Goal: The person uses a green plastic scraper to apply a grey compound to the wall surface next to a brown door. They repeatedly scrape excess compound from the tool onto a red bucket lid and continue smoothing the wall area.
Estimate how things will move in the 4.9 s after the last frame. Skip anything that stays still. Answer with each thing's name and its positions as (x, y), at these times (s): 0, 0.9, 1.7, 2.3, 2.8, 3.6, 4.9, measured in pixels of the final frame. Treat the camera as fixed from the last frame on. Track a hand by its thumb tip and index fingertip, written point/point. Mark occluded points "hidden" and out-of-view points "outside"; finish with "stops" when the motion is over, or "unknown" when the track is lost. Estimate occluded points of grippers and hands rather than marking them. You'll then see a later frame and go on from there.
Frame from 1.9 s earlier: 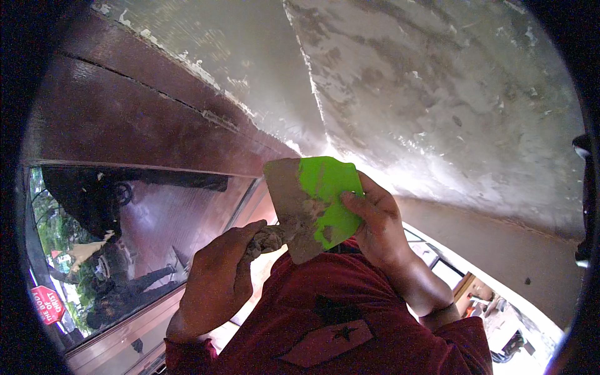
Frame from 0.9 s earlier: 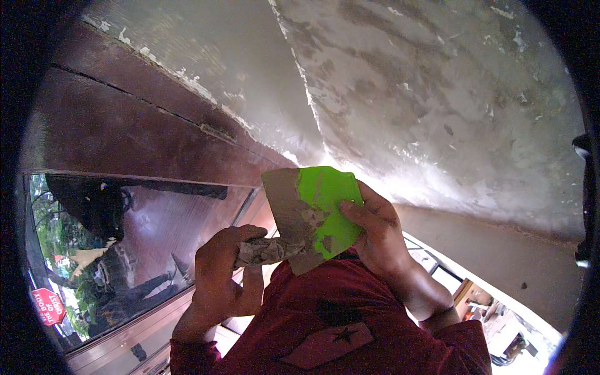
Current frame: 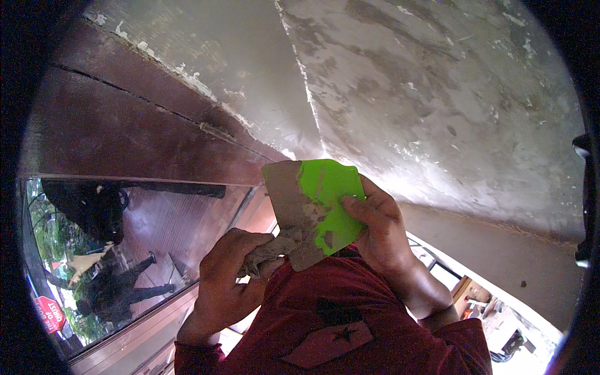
green plastic scraper: (314, 208) (307, 213) (303, 224) (308, 221) (314, 217) (319, 205) (326, 212)
crumpled plastic bag of grey compound: (267, 253) (256, 266) (243, 252) (258, 275) (251, 259) (261, 233) (279, 238)
left hand: (273, 260)/(268, 238) (263, 259)/(263, 254) (251, 246)/(248, 233) (277, 268)/(273, 250) (274, 256)/(257, 253) (245, 259)/(259, 216) (264, 249)/(281, 232)
right hand: (346, 196)/(332, 176) (338, 200)/(324, 180) (334, 213)/(320, 192) (339, 210)/(327, 189) (349, 212)/(338, 187) (353, 194)/(340, 172) (359, 202)/(347, 181)

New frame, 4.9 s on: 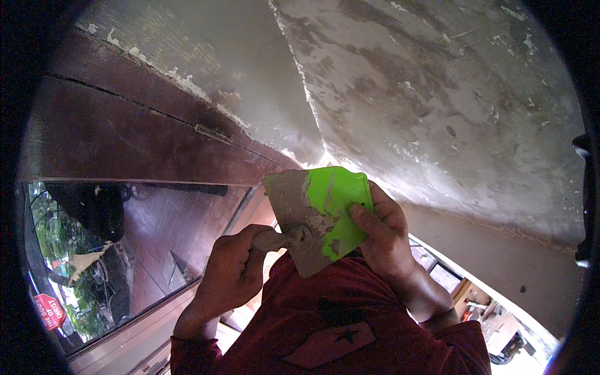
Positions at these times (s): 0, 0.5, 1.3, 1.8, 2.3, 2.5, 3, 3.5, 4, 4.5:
green plastic scraper: (319, 214) (317, 217) (310, 218) (301, 226) (294, 226) (297, 222) (292, 221) (300, 215) (302, 221) (305, 223)
crumpled plastic bag of grey compound: (272, 240) (273, 248) (268, 247) (267, 250) (246, 236) (244, 237) (249, 244) (243, 241) (247, 261) (258, 262)
left hand: (257, 250)/(274, 234) (264, 257)/(276, 240) (264, 262)/(262, 245) (266, 256)/(257, 244) (240, 249)/(233, 230) (242, 249)/(234, 232) (248, 252)/(248, 241) (232, 244)/(236, 238) (258, 258)/(249, 246) (255, 262)/(260, 250)
right hand: (353, 205)/(341, 183) (350, 207)/(339, 186) (342, 212)/(331, 188) (327, 210)/(317, 192) (320, 209)/(310, 190) (325, 208)/(315, 191) (322, 207)/(313, 186) (333, 203)/(320, 179) (336, 208)/(325, 183) (342, 210)/(329, 185)

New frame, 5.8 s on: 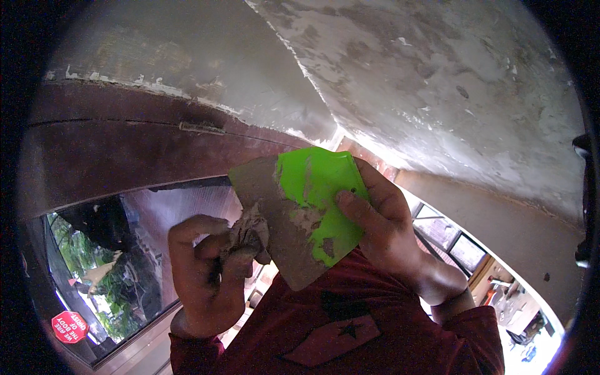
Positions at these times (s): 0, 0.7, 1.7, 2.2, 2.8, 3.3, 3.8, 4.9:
green plastic scraper: (303, 208) (304, 201) (305, 194) (305, 202) (306, 173) hidden hidden hidden
crumpled plastic bag of grey compound: (245, 238) (262, 239) (243, 242) (256, 250) (223, 216) hidden hidden hidden
left hand: (240, 249)/(224, 217) (243, 256)/(264, 239) (237, 253)/(240, 223) (245, 262)/(245, 221) (216, 241)/(215, 226) (211, 234)/(228, 215) (212, 234)/(225, 212) (211, 225)/(220, 203)
right hand: (339, 192)/(323, 166) (344, 182)/(328, 157) (339, 181)/(328, 154) (337, 187)/(328, 165) (340, 168)/(327, 140) unknown

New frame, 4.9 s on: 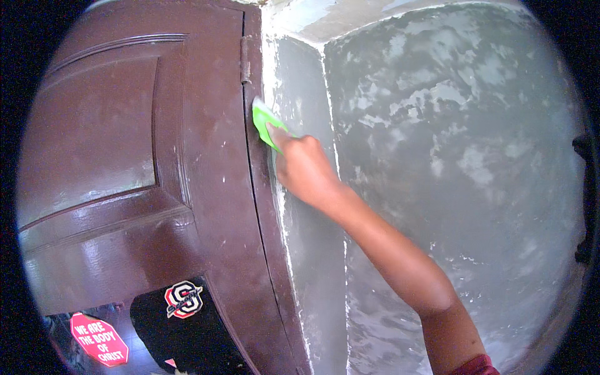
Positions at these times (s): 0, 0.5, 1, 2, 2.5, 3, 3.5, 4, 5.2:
green plastic scraper: (267, 122) (281, 102) (294, 84) outside outside outside outside stops
right hand: (289, 155)/(275, 129) (288, 131)/(283, 115) (293, 108)/(294, 103) outside outside outside outside outside outside

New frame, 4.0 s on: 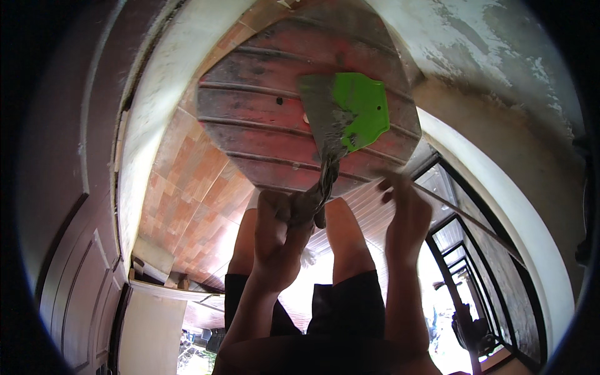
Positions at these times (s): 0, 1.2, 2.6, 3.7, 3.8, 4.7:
crumpled plastic bag of grey compound: (312, 199) (326, 198) (330, 193) (326, 189) (327, 188) (330, 192)
left hand: (310, 218)/(291, 211) (316, 226)/(316, 237) (320, 247)/(320, 248) (320, 239)/(324, 255) (325, 234)/(325, 253) (323, 251)/(321, 260)
right hand: (386, 182)/(377, 173) (338, 187)/(329, 175) (320, 212)/(309, 229) (316, 210)/(306, 226) (320, 206)/(309, 224) (323, 210)/(311, 220)

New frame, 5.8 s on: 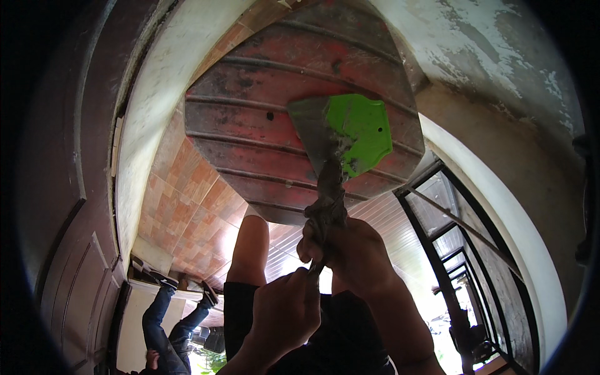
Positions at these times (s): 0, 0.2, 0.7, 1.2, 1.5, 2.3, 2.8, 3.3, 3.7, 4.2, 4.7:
crumpled plastic bag of grey compound: (326, 208) (327, 209) (319, 206) (329, 206) (324, 208) (336, 201) (338, 207) (326, 209) (323, 212) (315, 212) (327, 224)
left hand: (315, 279)/(309, 286) (309, 278)/(304, 287) (321, 280)/(316, 287) (318, 284)/(317, 292) (330, 286)/(325, 287) (336, 254)/(336, 259) (327, 276)/(330, 273) (329, 282)/(319, 301) (319, 286)/(315, 303) (316, 284)/(312, 299) (330, 288)/(324, 303)
right hand: (322, 228)/(306, 234) (323, 225)/(300, 226) (318, 217)/(316, 239) (321, 221)/(300, 215) (325, 216)/(303, 222) (339, 211)/(313, 212) (337, 238)/(307, 251) (333, 231)/(308, 245) (332, 222)/(313, 229) (315, 242)/(300, 239) (327, 237)/(319, 253)

